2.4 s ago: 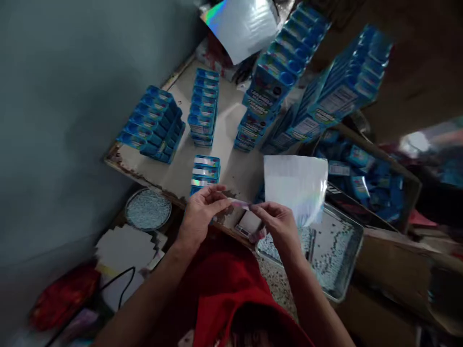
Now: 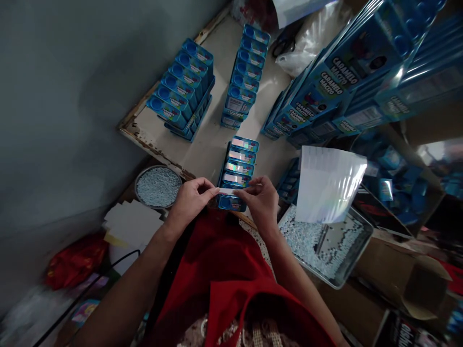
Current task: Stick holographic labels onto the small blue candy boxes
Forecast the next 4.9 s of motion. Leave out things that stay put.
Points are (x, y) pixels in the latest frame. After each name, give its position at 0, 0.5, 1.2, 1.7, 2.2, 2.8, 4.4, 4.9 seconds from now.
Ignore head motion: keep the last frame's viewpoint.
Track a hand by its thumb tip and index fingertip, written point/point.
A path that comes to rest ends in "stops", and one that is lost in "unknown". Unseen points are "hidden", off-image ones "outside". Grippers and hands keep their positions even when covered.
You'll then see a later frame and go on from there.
holographic label sheet: (329, 184) (329, 184) (335, 183) (313, 186) (323, 182) (327, 183) stops
holographic label strip: (228, 191) (226, 189) (238, 190) stops
holographic label strip: hidden hidden hidden hidden (377, 184) (313, 210) (230, 205) (230, 204)
left hand: (221, 189)/(215, 193) (223, 187)/(216, 191) (341, 152)/(343, 146) (335, 148)/(328, 149) (344, 148)/(342, 143) (310, 209)/(296, 205) (221, 196)/(214, 193) (243, 170)/(238, 168)
right hand: (238, 190)/(249, 186) (235, 188)/(248, 188) (339, 194)/(335, 191) (346, 157)/(338, 150) (388, 192)/(379, 195) (332, 216)/(325, 220) (237, 203)/(249, 209) (253, 178)/(249, 180)

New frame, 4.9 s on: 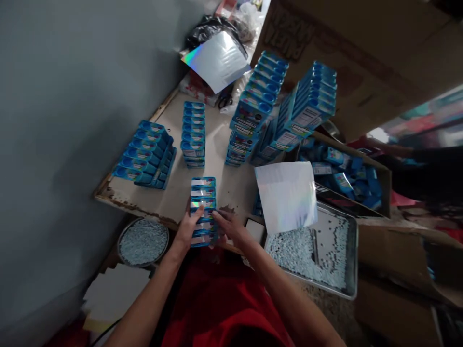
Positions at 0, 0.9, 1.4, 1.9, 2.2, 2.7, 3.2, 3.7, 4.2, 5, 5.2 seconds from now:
holographic label sheet: (287, 196) (287, 196) (287, 196) (287, 196) (287, 196) (287, 196) (287, 196) (291, 192) (275, 198) stops
row of small blue candy boxes: (203, 211) (246, 203) stops
holographic label strip: hidden (279, 232) (252, 218) (214, 209) (199, 188) (199, 185) (202, 185) stops
left hand: (206, 205)/(206, 203) (252, 202)/(240, 190) (230, 206)/(240, 211) (209, 207)/(205, 210) (195, 186)/(191, 189) (194, 182)/(191, 186) (200, 187)/(199, 187) (289, 167)/(291, 162) (290, 161)/(288, 163) stops
right hand: (214, 210)/(216, 212) (292, 208)/(279, 210) (262, 199)/(255, 198) (222, 206)/(230, 198) (208, 185)/(214, 180) (208, 184)/(213, 179) (210, 181)/(217, 179) (288, 196)/(281, 196) (299, 165)/(293, 160) (305, 170)/(301, 171) (308, 176)/(304, 178)

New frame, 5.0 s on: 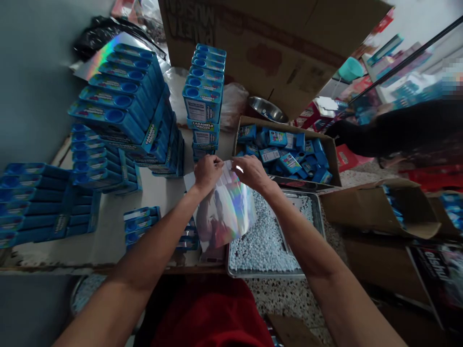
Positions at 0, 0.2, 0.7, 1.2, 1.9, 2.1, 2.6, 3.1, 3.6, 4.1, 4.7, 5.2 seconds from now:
holographic label sheet: (223, 205) (225, 205) (226, 194) (223, 197) stops
holographic label strip: hidden hidden (224, 197) (195, 240) (150, 263) (137, 250) (140, 226) (144, 225) (136, 226) stops
holographic label strip: hidden hidden (230, 229) (186, 282) hidden hidden hidden hidden hidden (117, 259) (120, 245) (135, 237)
left hand: (222, 164)/(222, 166) (220, 165)/(222, 166) (205, 178)/(208, 182) (176, 228)/(194, 221) (126, 270)/(131, 267) (112, 258)/(111, 252) (121, 231)/(117, 229) (123, 230)/(120, 229) (115, 240)/(116, 239) (109, 261)/(119, 259) (116, 244)/(118, 248) (128, 242)/(131, 240)
right hand: (236, 168)/(233, 170) (237, 175)/(237, 178) (227, 209)/(232, 213) (190, 253)/(199, 256) (146, 261)/(153, 265) (131, 249)/(138, 251) (135, 225)/(142, 226) unknown

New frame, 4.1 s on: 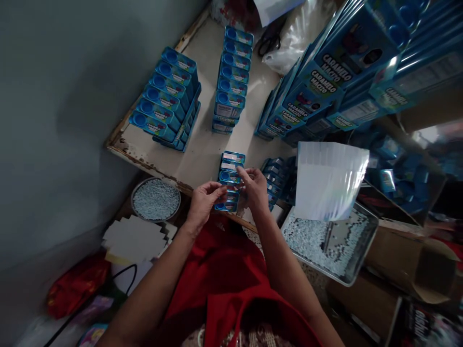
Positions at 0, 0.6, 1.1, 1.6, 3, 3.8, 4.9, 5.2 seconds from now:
holographic label sheet: (331, 180) (331, 180) (331, 180) (331, 180) (319, 184) (332, 178) stops
holographic label strip: (231, 188) (221, 176) (227, 175) stops
holographic label strip: hidden hidden hidden hidden hidden (409, 193) (224, 187) (224, 187)
left hand: (228, 187)/(222, 188) (219, 174)/(214, 177) (222, 176)/(221, 175) (244, 165)/(236, 169) (360, 151)/(356, 152) (403, 155)/(372, 168) (216, 183)/(214, 185) (216, 182)/(214, 184)
right hand: (239, 170)/(244, 173) (233, 174)/(239, 173) (232, 171)/(243, 172) (271, 210)/(269, 199) (369, 164)/(360, 158) (434, 206)/(414, 208) (233, 186)/(231, 189) (231, 184)/(230, 188)

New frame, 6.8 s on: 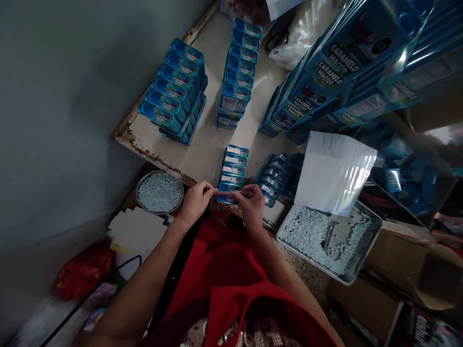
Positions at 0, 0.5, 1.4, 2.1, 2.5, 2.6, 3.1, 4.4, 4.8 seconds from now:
holographic label sheet: (334, 173) (334, 173) (334, 173) (334, 174) (342, 179) (350, 183) (373, 195) (340, 178) (353, 181)
left hand: (216, 190)/(214, 194) (215, 184)/(214, 187) (228, 167)/(222, 165) (339, 165)/(325, 152) (351, 169)/(336, 149) (360, 173)/(342, 151) (384, 164)/(371, 158) (339, 147)/(324, 147) (336, 150)/(330, 150)
right hand: (236, 192)/(244, 190) (234, 188)/(241, 186) (313, 207)/(308, 206) (383, 178)/(380, 174) (402, 197)/(398, 179) (406, 200)/(404, 180) (453, 210)/(436, 214) (385, 142)/(390, 146) (327, 159)/(324, 147)

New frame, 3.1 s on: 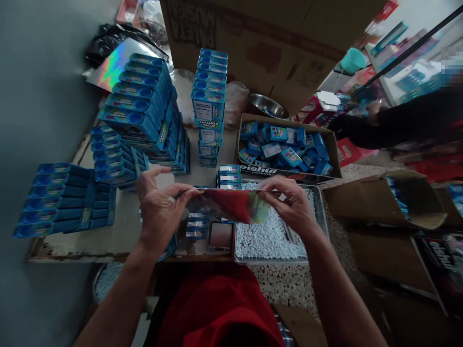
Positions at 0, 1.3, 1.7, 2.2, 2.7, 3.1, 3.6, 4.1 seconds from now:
holographic label sheet: (226, 203) (237, 187) (242, 186) (247, 187) (240, 192) stops
holographic label strip: hidden hidden hidden hidden (211, 197) (184, 223) (166, 254) (152, 262)
left hand: (196, 189)/(190, 187) (202, 175)/(201, 176) (201, 178)/(204, 178) (203, 186)/(207, 186) unknown
right hand: (261, 192)/(262, 197) (240, 151)/(246, 151) (206, 184)/(201, 176) (213, 191)/(206, 186) (216, 199)/(215, 200) (196, 230)/(201, 232) (169, 253)/(178, 256) (156, 258)/(163, 261)

